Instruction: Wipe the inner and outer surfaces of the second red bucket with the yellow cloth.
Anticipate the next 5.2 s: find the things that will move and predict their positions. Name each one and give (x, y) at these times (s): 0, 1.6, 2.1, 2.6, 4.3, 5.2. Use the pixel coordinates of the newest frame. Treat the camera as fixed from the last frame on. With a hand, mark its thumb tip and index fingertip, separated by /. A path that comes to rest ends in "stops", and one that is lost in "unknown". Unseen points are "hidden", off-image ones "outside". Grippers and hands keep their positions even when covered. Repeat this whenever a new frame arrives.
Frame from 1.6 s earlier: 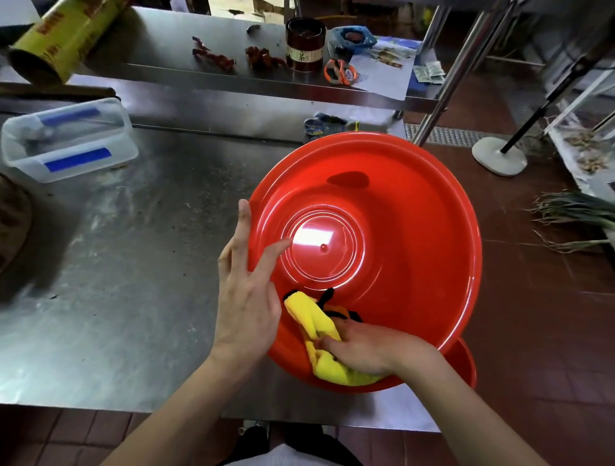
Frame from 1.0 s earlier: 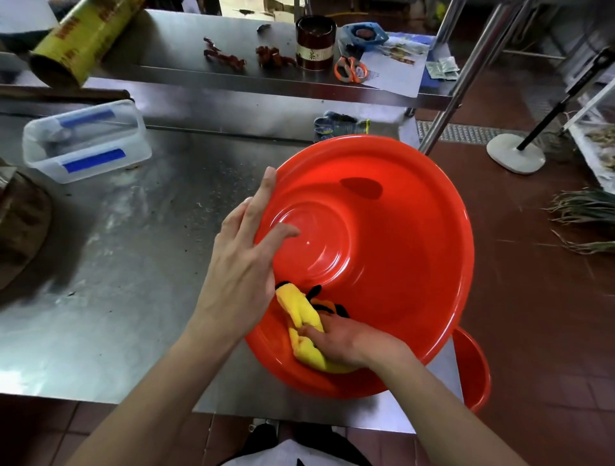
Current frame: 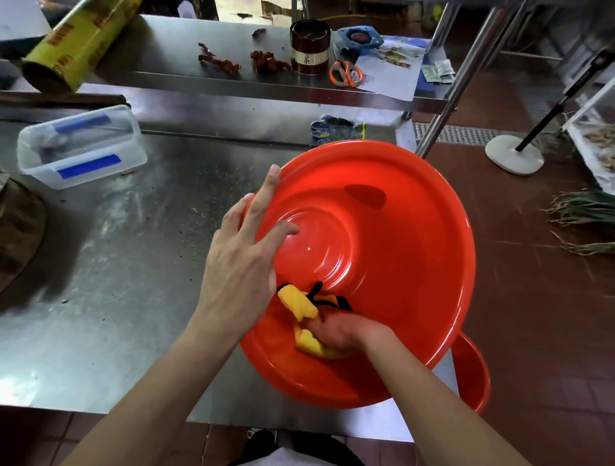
red plastic bucket: (351, 269) (333, 255) (348, 264) hidden (360, 278) (352, 265)
yellow cloth with black trim: (309, 320) (310, 301) (314, 300) hidden (315, 314) (313, 325)
left hand: (260, 262)/(295, 234) (238, 240)/(263, 196) (244, 268)/(263, 207) unknown
right hand: (300, 324)/(307, 316) (304, 309)/(316, 305) (291, 286)/(316, 309) unknown

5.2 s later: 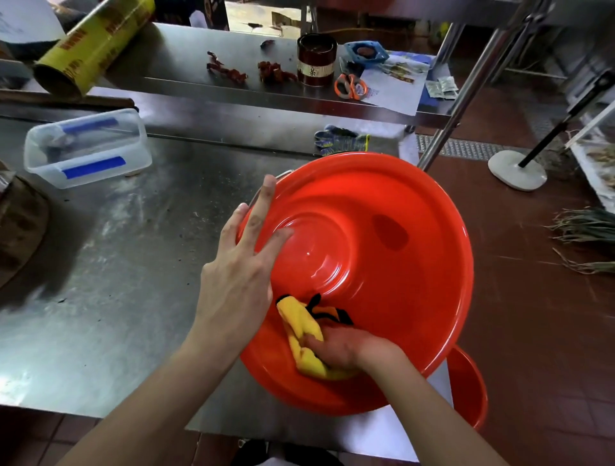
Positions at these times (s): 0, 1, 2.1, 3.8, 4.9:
red plastic bucket: (348, 279) (346, 273) (340, 263) (360, 255) (363, 271)
yellow cloth with black trim: (307, 336) (307, 309) (313, 332) (312, 297) (324, 346)
left hand: (254, 269)/(291, 232) (251, 263)/(284, 230) (259, 235)/(281, 212) (261, 295)/(285, 250) (264, 292)/(295, 255)
right hand: (301, 337)/(310, 323) (287, 292)/(303, 327) (307, 325)/(319, 312) (300, 299)/(307, 314) (316, 338)/(321, 330)

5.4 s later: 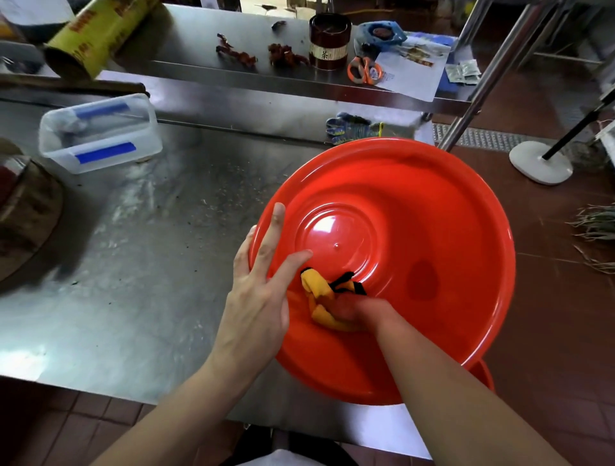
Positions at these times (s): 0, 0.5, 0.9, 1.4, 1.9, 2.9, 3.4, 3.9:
red plastic bucket: (369, 265) (370, 265) (371, 263) (375, 268) (359, 265) (373, 269) (382, 273) (392, 280)
yellow cloth with black trim: (328, 332) (329, 325) (346, 351) (338, 304) (316, 306) (320, 310) (345, 353) (346, 313)

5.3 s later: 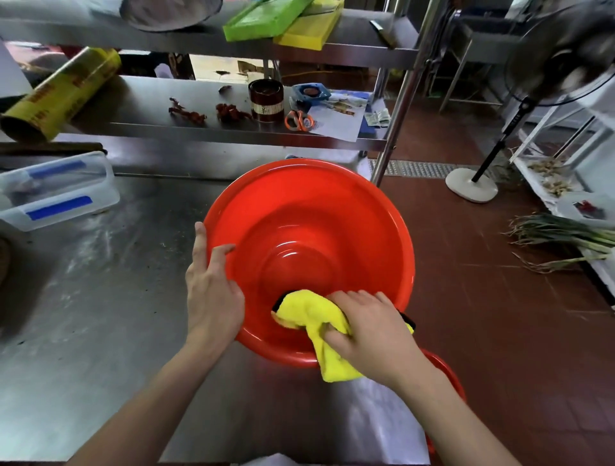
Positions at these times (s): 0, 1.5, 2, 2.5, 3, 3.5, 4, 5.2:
red plastic bucket: (306, 263) (300, 287) (298, 272) (285, 281) (264, 262) (277, 272) stops
yellow cloth with black trim: (325, 329) (387, 193) (380, 204) (292, 210) (281, 247) (265, 234) (266, 238) (267, 243)
left hand: (223, 281)/(233, 244) (298, 251)/(280, 250) (267, 190)/(261, 207) (252, 179)/(249, 202) (231, 169)/(227, 197) (252, 176)/(265, 177) (256, 183)/(271, 156) (243, 189)/(262, 167)
right hand: (325, 328)/(327, 314) (403, 208)/(405, 193) (390, 219)/(395, 198) (282, 243)/(295, 194) (277, 282)/(283, 230) (251, 265)/(261, 206) (257, 273)/(266, 218) (247, 271)/(256, 215)

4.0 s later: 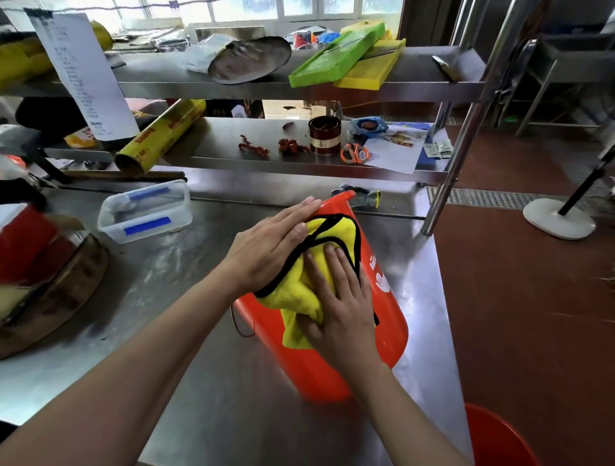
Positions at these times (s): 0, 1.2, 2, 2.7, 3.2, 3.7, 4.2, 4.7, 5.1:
red plastic bucket: (322, 303) (323, 308) (295, 290) (299, 303) (296, 306) (303, 317) (298, 311) (298, 310) (300, 321)
yellow cloth with black trim: (312, 274) (312, 279) (341, 318) (301, 279) (327, 317) (309, 277) (329, 314) (355, 347) (317, 285)
left hand: (305, 222)/(321, 196) (293, 227)/(312, 206) (262, 228)/(275, 203) (257, 232)/(266, 224) (278, 217)/(289, 216) (289, 227)/(308, 206) (281, 228)/(298, 207) (281, 236)/(293, 210) (292, 241)/(306, 214)
right hand: (301, 308)/(314, 254) (291, 304)/(304, 251) (333, 348)/(345, 293) (294, 314)/(305, 255) (314, 348)/(329, 292) (296, 309)/(310, 248) (322, 342)/(332, 285) (348, 372)/(358, 311) (307, 308)/(322, 253)

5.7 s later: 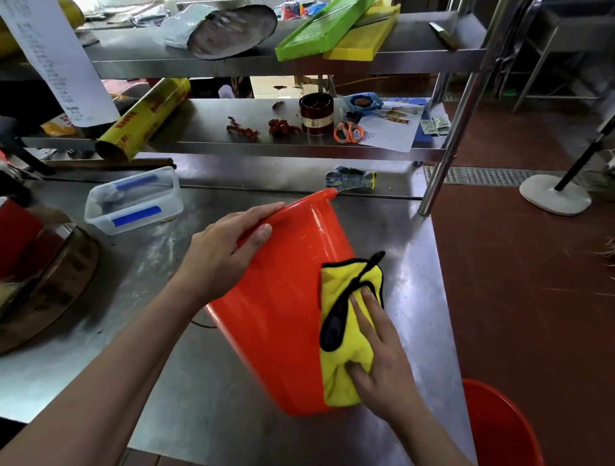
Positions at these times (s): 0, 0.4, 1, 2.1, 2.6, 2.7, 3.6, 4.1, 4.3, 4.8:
red plastic bucket: (286, 303) (291, 304) (292, 311) (276, 327) (271, 318) (271, 315) (240, 332) (230, 332) (228, 336) (225, 351)
yellow cloth with black trim: (350, 327) (363, 331) (335, 273) (306, 283) (326, 345) (331, 351) (267, 287) (315, 382) (311, 373) (262, 300)
left hand: (266, 224)/(282, 198) (275, 225)/(290, 198) (286, 236)/(297, 222) (291, 216)/(303, 214) (283, 213)/(290, 205) (283, 211)/(289, 204) (236, 225)/(255, 215) (229, 231)/(252, 225) (223, 236)/(247, 224) (213, 253)/(232, 249)
right hand: (353, 361)/(357, 297) (358, 353)/(367, 292) (331, 292)/(348, 235) (297, 305)/(316, 245) (319, 369)/(333, 309) (323, 374)/(338, 315) (258, 314)/(275, 256) (310, 402)/(337, 348) (305, 388)/(330, 335) (253, 325)/(275, 264)

